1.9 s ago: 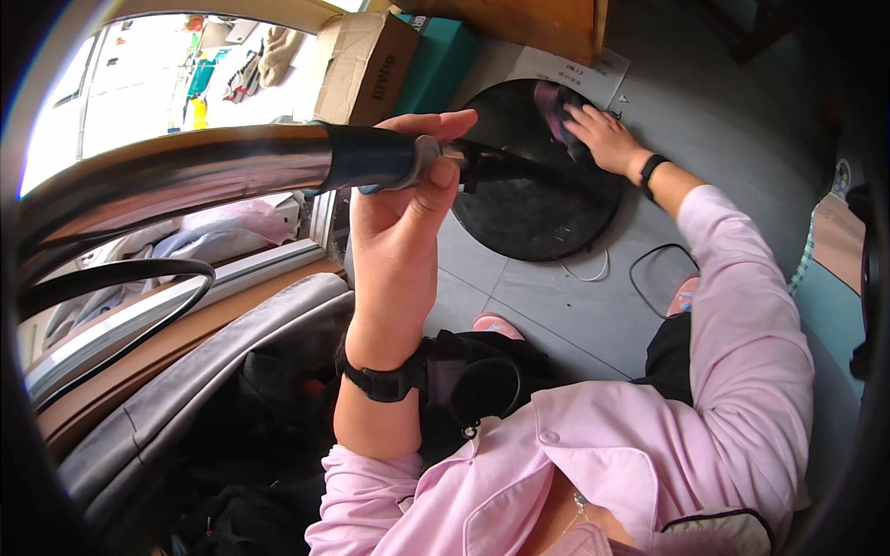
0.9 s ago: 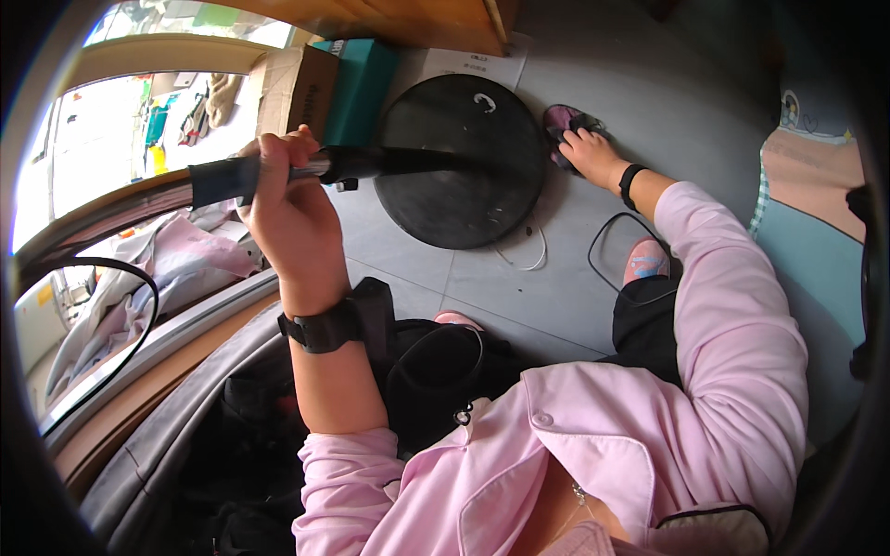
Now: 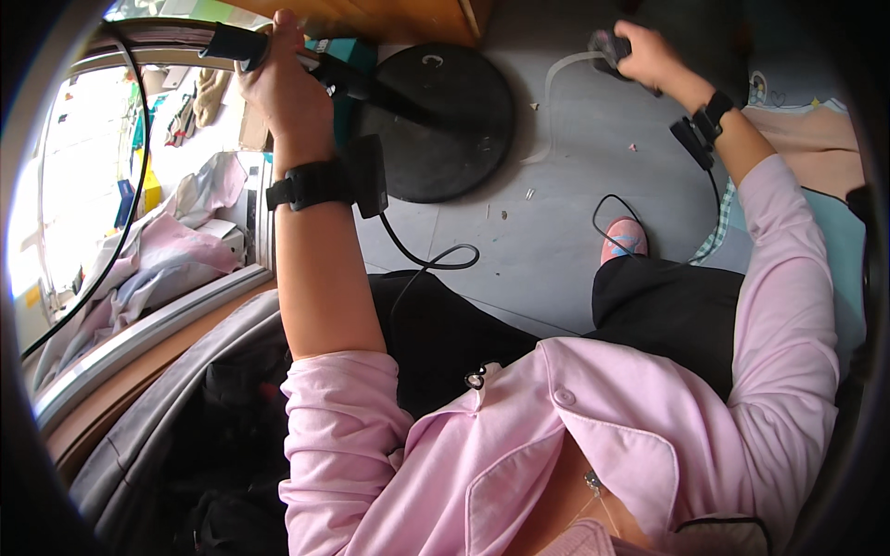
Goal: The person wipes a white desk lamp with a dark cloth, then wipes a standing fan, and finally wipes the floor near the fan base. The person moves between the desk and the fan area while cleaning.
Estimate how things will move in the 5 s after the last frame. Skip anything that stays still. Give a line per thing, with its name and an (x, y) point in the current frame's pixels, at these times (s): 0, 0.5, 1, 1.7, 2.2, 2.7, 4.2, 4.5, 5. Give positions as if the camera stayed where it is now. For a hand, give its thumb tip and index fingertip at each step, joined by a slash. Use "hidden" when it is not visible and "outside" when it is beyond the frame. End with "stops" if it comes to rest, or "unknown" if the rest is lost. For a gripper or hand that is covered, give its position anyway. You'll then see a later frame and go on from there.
dark grey and purple cloth: (609, 51) (437, 24) (474, 106) (438, 55) (375, 71) (453, 58) (395, 65) (379, 85) (340, 103)
thin white string: (549, 86) (493, 112) (438, 118) (464, 112) stops
left hand: (279, 22)/(279, 24) (299, 15)/(296, 23) (286, 57)/(285, 48) (289, 87)/(287, 74) (296, 86)/(283, 71) (312, 85)/(286, 67) (334, 124)/(319, 108) (348, 130)/(332, 113) (329, 171)/(321, 158)
right hand: (622, 56)/(617, 39) (429, 20)/(432, 17) (481, 140)/(469, 128) (446, 60)/(441, 47) (370, 90)/(366, 65) (479, 73)/(461, 61) (414, 85)/(389, 55) (376, 106)/(364, 67) (363, 118)/(332, 87)

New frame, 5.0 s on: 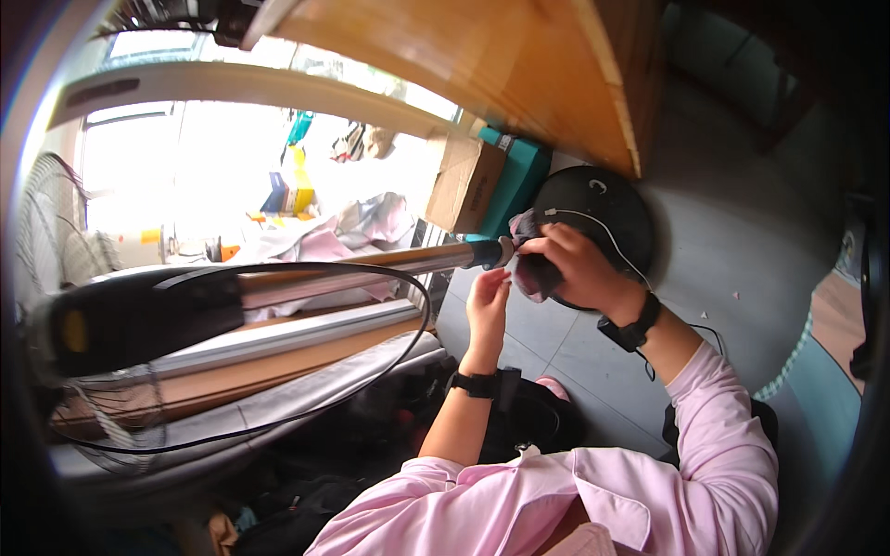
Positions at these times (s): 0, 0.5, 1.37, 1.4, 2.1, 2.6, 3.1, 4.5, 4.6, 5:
dark grey and purple cloth: (534, 259) (692, 195) hidden hidden hidden hidden hidden hidden hidden hidden
left hand: (508, 283)/(503, 270) (522, 371)/(533, 346) unknown
right hand: (547, 270)/(532, 249) (814, 212)/(701, 130) unknown

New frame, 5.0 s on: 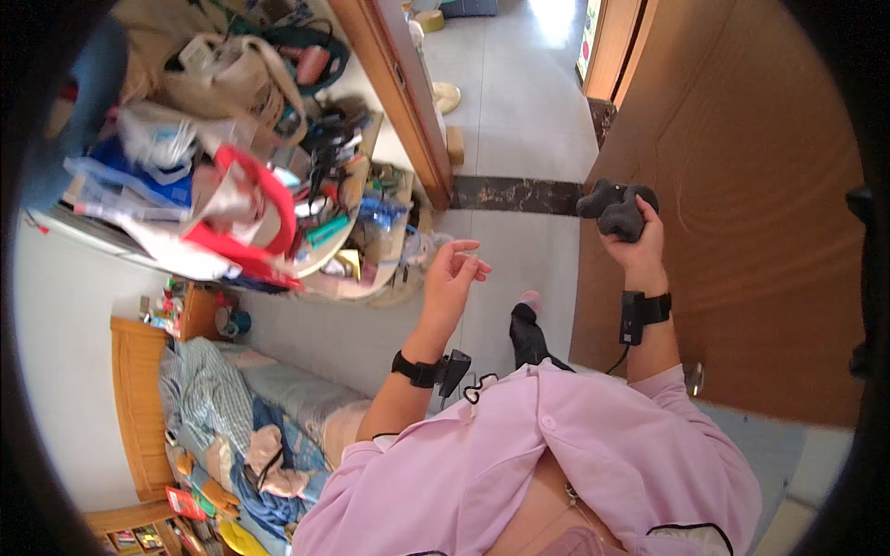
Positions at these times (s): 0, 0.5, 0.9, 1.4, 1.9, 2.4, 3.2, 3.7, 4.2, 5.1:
dark grey and purple cloth: (616, 208) (562, 70) (559, 27) (574, 15) outside outside outside outside outside (719, 23)
left hand: (471, 257)/(473, 246) (406, 106)/(406, 103) (463, 22)/(466, 21) outside outside outside outside outside outside (700, 1)/(701, 3)
right hand: (637, 197)/(628, 196) (575, 60)/(566, 60) (571, 22)/(565, 22) (582, 10)/(577, 9) outside outside outside outside outside (722, 23)/(723, 24)

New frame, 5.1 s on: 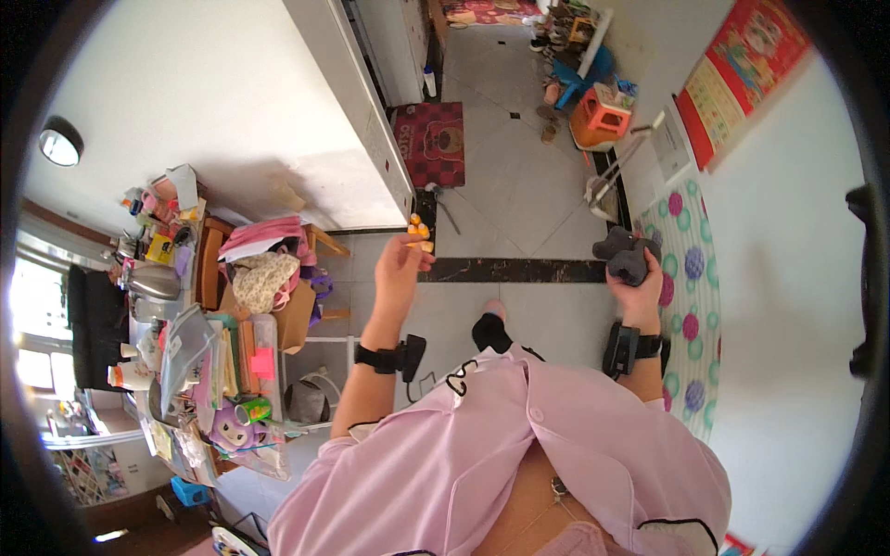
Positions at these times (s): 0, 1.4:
dark grey and purple cloth: (626, 256) outside
left hand: (416, 245)/(420, 237) (367, 12)/(367, 13)
right hand: (644, 248)/(637, 241) outside

